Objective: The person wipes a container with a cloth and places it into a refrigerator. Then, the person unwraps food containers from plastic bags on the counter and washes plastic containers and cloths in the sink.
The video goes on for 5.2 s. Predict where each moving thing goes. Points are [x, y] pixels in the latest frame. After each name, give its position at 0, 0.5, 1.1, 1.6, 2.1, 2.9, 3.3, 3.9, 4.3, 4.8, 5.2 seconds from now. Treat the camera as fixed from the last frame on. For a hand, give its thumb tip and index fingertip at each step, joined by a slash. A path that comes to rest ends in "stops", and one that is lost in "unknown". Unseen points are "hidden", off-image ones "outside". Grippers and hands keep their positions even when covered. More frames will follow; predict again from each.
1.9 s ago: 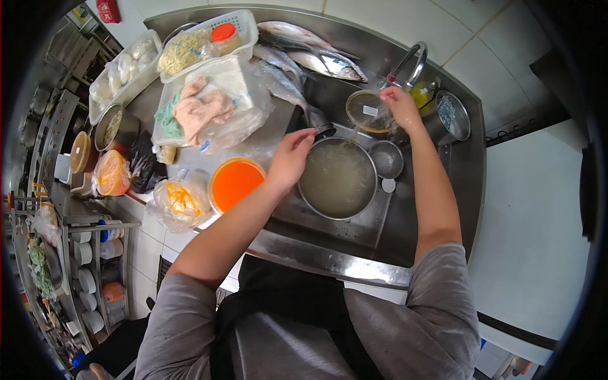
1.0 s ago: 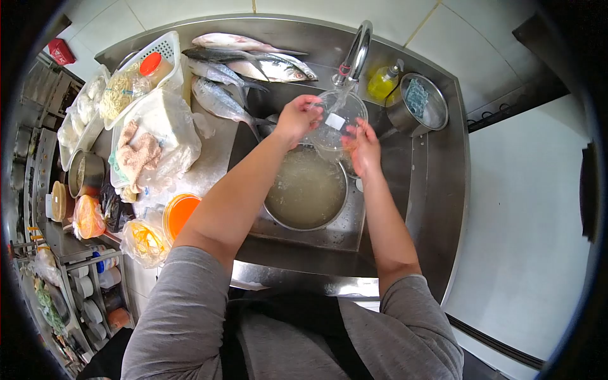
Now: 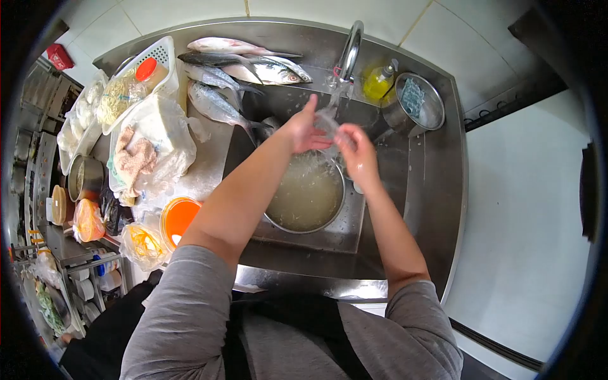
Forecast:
clear round lid with white label: [328, 128] [324, 140] [268, 229] [125, 226] [113, 157] stops
pink cloth: [134, 159] [134, 159] [134, 159] [134, 159] [186, 197] [200, 188] [210, 194] [231, 242] [208, 188] [225, 212] [225, 234]
left hand: [317, 103]/[321, 120] [321, 137]/[313, 133] [261, 229]/[261, 223] [111, 242]/[110, 239] [113, 178]/[109, 173] [177, 196]/[186, 194] [177, 196]/[186, 193] [167, 203]/[176, 202] [167, 195]/[176, 188] [172, 190]/[179, 188] [167, 197]/[175, 195]
right hand: [336, 140]/[341, 130] [348, 81]/[346, 78] [316, 140]/[308, 137] [130, 186]/[122, 164] [156, 187]/[158, 159] [183, 197]/[186, 193] [190, 204]/[193, 197] [212, 228]/[220, 225] [186, 198]/[190, 189] [205, 212]/[210, 204] [209, 223]/[217, 219]

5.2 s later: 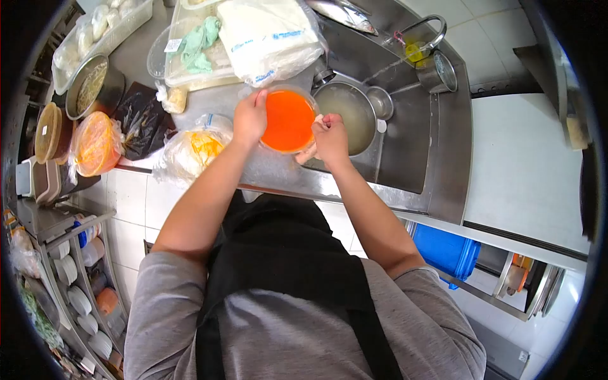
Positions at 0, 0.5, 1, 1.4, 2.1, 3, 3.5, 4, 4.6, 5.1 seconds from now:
pink cloth: [312, 142] [305, 91] [310, 147] [307, 153] [316, 116] [292, 169] [319, 118] [308, 151] [280, 165] [279, 187]
left hand: [265, 93]/[266, 94] [274, 84]/[277, 87] [272, 83]/[273, 82] [257, 99]/[262, 94] [279, 91]/[284, 91] [260, 101]/[268, 96] [265, 87]/[271, 87] [264, 91]/[274, 89] [255, 109]/[260, 102] [258, 190]/[261, 172]
right hand: [315, 124]/[322, 121] [299, 95]/[300, 89] [310, 125]/[314, 124] [313, 128]/[316, 128] [306, 108]/[307, 105] [310, 149]/[311, 150] [314, 110]/[317, 105] [310, 131]/[314, 131] [292, 149]/[292, 153] [306, 174]/[291, 162]

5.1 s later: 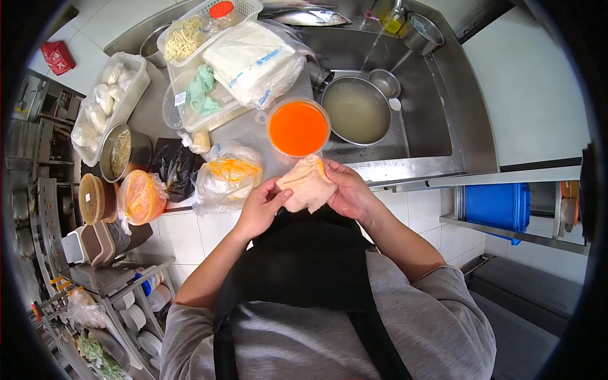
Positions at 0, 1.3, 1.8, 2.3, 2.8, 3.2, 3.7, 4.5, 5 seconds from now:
clear round lid with white label: [179, 103] [86, 157] [296, 128] [296, 125] [299, 128] [311, 137] [282, 136] [184, 168] [170, 172]
plastic tub of smooth orange sauce: [298, 128] [298, 128] [298, 128] [298, 128] [300, 130] [312, 140] [284, 140] [189, 170] [175, 174]
pink cloth: [307, 184] [387, 175] [394, 168] [394, 168] [394, 168] [394, 168] [390, 176] [274, 133] [267, 138]
crumpled clear bag with orange stains: [228, 178] [228, 178] [228, 178] [228, 178] [228, 178] [228, 178] [228, 178] [228, 178] [279, 157]
left hand: [290, 192]/[289, 177] [81, 156]/[84, 150] [262, 117]/[264, 112] [270, 112]/[267, 106] [269, 120]/[278, 116] [285, 135]/[287, 119] [245, 134]/[251, 113] [152, 184]/[163, 169] [141, 189]/[151, 170]
right hand: [325, 165]/[310, 160] [398, 172]/[395, 156] [337, 132]/[338, 109] [300, 126]/[310, 96] [328, 114]/[313, 114] [352, 121]/[333, 116] [398, 185]/[397, 168] [266, 157]/[257, 144] [306, 129]/[302, 124]

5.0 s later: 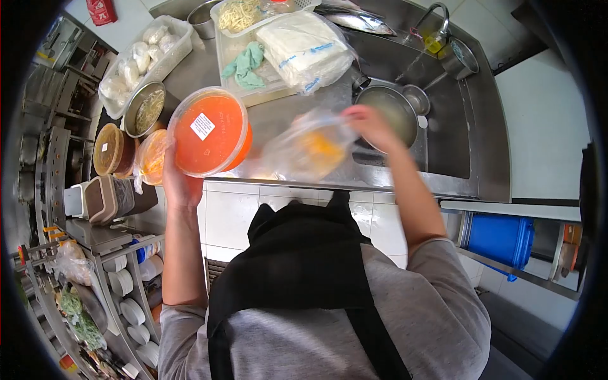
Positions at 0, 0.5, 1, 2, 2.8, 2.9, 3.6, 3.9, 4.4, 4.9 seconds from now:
clear round lid with white label: [207, 131] [197, 137] [202, 141] [255, 153] [238, 127] [243, 121] [255, 144] [251, 132] [217, 76] [237, 60]
plastic tub of smooth orange sauce: [212, 135] [202, 141] [208, 146] [257, 156] [240, 131] [245, 126] [256, 149] [255, 137] [224, 83] [243, 67]
pink cloth: [306, 123] [303, 131] [269, 154] [349, 120] stops
green cloth: [245, 66] [245, 66] [245, 66] [241, 60] [292, 90] [284, 108] [247, 200] [279, 172] [318, 138] [384, 117]
crumpled clear bag with orange stains: [309, 147] [426, 125] stops
left hand: [172, 142]/[186, 127] [165, 152]/[176, 138] [173, 151]/[186, 141] [223, 156]/[229, 138] [193, 130]/[210, 118] [196, 123]/[213, 111] [209, 140]/[221, 132] [207, 141]/[216, 130] [188, 91]/[200, 80] [206, 73]/[208, 67]
right hand: [345, 123]/[341, 118] [303, 128]/[317, 112] [258, 171]/[253, 149] [233, 64]/[231, 53] [284, 72]/[259, 62] [257, 81]/[230, 72] [259, 115]/[235, 121] [295, 104]/[260, 120] [337, 117]/[321, 110] [401, 105]/[391, 92]

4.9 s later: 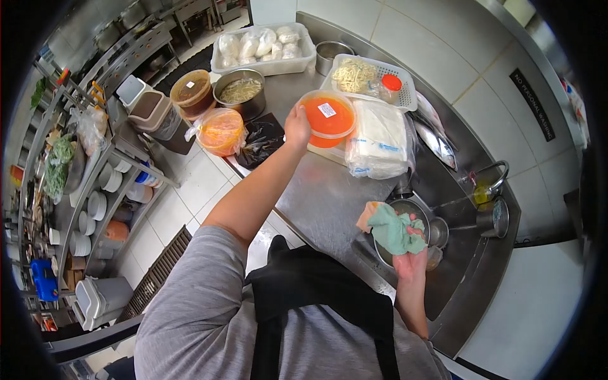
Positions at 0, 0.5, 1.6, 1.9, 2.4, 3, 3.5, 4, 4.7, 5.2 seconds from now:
green cloth: [395, 230] [432, 143] [306, 121] [325, 161] [346, 206] [381, 136] stops
knotted clear bag with orange smears: [218, 131] [218, 131] [218, 131] [218, 131] [218, 131] [218, 130] [211, 127] [202, 125] [211, 125] [211, 127]
left hand: [300, 105]/[304, 101] [284, 95]/[280, 96] [296, 124]/[301, 114] [316, 157]/[313, 141] [275, 156]/[282, 150] [201, 130]/[202, 120] [194, 121]/[195, 119] [179, 111]/[181, 110] [198, 125]/[198, 112] [192, 121]/[192, 113]
right hand: [410, 228]/[410, 215] [463, 140]/[458, 125] [321, 127]/[325, 111] [319, 128]/[322, 111] [345, 175]/[341, 170] [265, 122]/[270, 105] [204, 132]/[205, 119] [203, 129]/[202, 117] [208, 125]/[210, 122] [216, 128]/[218, 125]

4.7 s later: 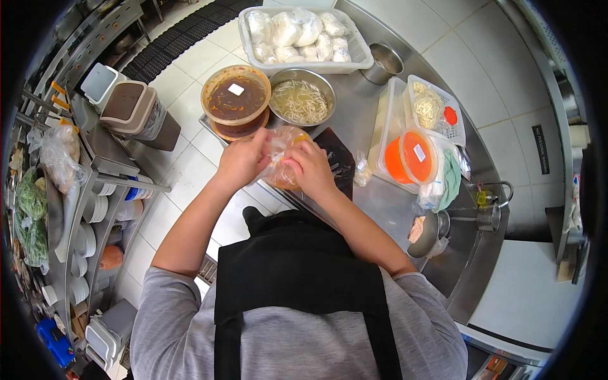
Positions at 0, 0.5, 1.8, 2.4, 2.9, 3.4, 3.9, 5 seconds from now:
lidded tub of speckled orange sauce: [286, 157] [284, 158] [281, 158] [286, 160] [288, 163] [292, 165] [284, 168] [388, 213]
knotted clear bag with orange smears: [279, 155] [282, 159] [280, 163] [286, 166] [286, 174] [294, 180] [309, 191] [466, 248]
left hand: [266, 158]/[265, 140] [253, 150]/[253, 140] [255, 184]/[257, 157] [269, 187]/[266, 150] [259, 181]/[255, 155] [280, 154]/[275, 151] [264, 154]/[268, 156] [398, 211]/[386, 204]
right hand: [288, 162]/[289, 157] [304, 169]/[306, 164] [310, 162]/[311, 154] [304, 136]/[299, 144] [317, 166]/[315, 151] [314, 177]/[321, 174] [325, 188]/[332, 185] [470, 265]/[479, 261]

